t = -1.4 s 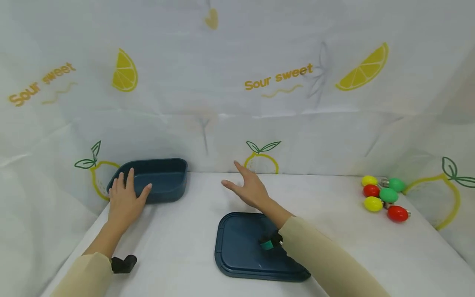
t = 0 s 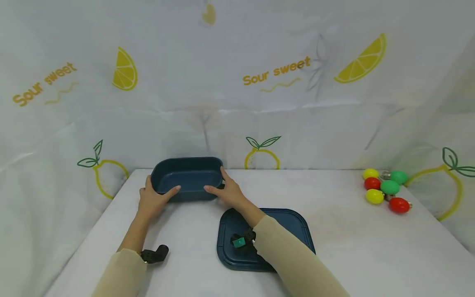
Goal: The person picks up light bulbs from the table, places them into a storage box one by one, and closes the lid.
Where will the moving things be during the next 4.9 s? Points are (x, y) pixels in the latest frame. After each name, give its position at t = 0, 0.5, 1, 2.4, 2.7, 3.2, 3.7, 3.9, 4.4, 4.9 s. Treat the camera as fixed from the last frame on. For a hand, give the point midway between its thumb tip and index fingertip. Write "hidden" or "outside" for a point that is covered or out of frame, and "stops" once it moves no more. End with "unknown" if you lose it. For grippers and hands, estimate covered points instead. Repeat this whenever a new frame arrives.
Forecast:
dark blue storage box: (188, 178) (225, 178) (256, 177) (265, 176) stops
left hand: (167, 182) (207, 179) (234, 188) (239, 186) (240, 187) (237, 177) (242, 172) stops
right hand: (218, 177) (259, 177) (292, 182) (303, 189) stops

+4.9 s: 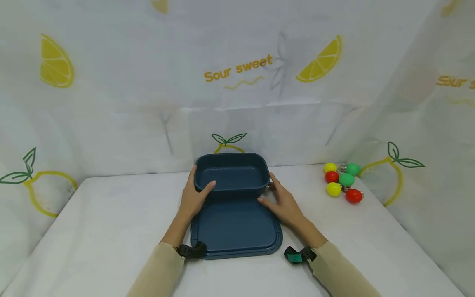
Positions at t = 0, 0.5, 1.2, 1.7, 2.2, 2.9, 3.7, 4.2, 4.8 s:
yellow light bulb: (334, 189) (334, 189) (315, 184) (311, 183) (306, 186) (302, 184) (264, 160) (255, 163) (255, 168)
right hand: (271, 186) (308, 175) (316, 179) (314, 181) (310, 184) (304, 181) (267, 159) (257, 162) (258, 167)

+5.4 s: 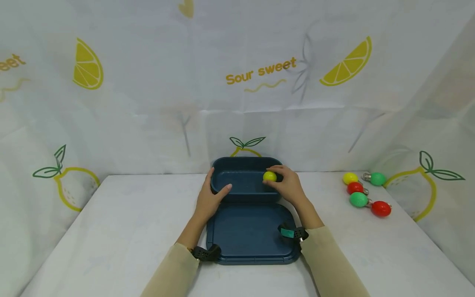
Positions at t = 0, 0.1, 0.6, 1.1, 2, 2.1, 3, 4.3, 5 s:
green light bulb: (358, 200) (358, 200) (358, 200) (358, 200) (358, 200) (358, 200) (358, 200) (355, 197) (339, 196)
right hand: (271, 177) (271, 176) (272, 175) (273, 176) (271, 179) (271, 178) (318, 178) (351, 189) (338, 191)

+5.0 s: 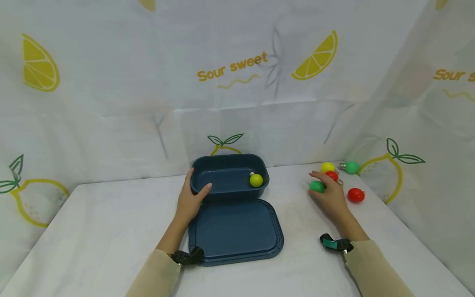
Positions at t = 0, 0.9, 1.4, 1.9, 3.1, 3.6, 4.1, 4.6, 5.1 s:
green light bulb: (317, 187) (316, 186) (315, 183) (298, 173) (257, 159) (257, 161) (252, 165) (247, 172) (244, 175)
right hand: (316, 182) (318, 186) (316, 181) (299, 172) (258, 158) (260, 159) (256, 163) (249, 172) (248, 174)

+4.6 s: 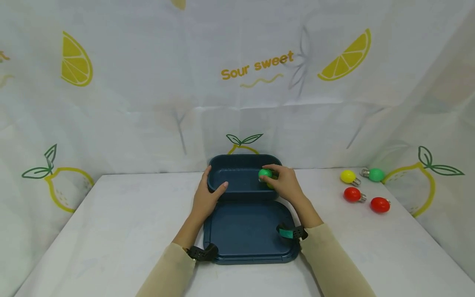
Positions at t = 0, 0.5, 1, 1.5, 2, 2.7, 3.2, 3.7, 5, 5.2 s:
green light bulb: (266, 174) (263, 176) (253, 187) stops
red light bulb: (353, 195) (353, 195) (353, 195) (353, 195) (353, 195) (353, 195) (353, 195) (348, 196) (331, 192) (333, 191)
right hand: (267, 173) (265, 175) (267, 177) (267, 175) (289, 166) (343, 173) (346, 182) (339, 181) (330, 188) (330, 186)

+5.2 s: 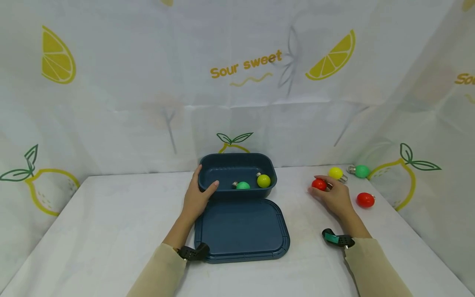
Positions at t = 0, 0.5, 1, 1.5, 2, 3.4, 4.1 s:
red light bulb: (319, 185) (310, 178) (297, 165) (269, 151) (262, 157) (260, 162) (257, 167)
right hand: (319, 183) (310, 175) (296, 163) (272, 150) (266, 155) (263, 162) (260, 168)

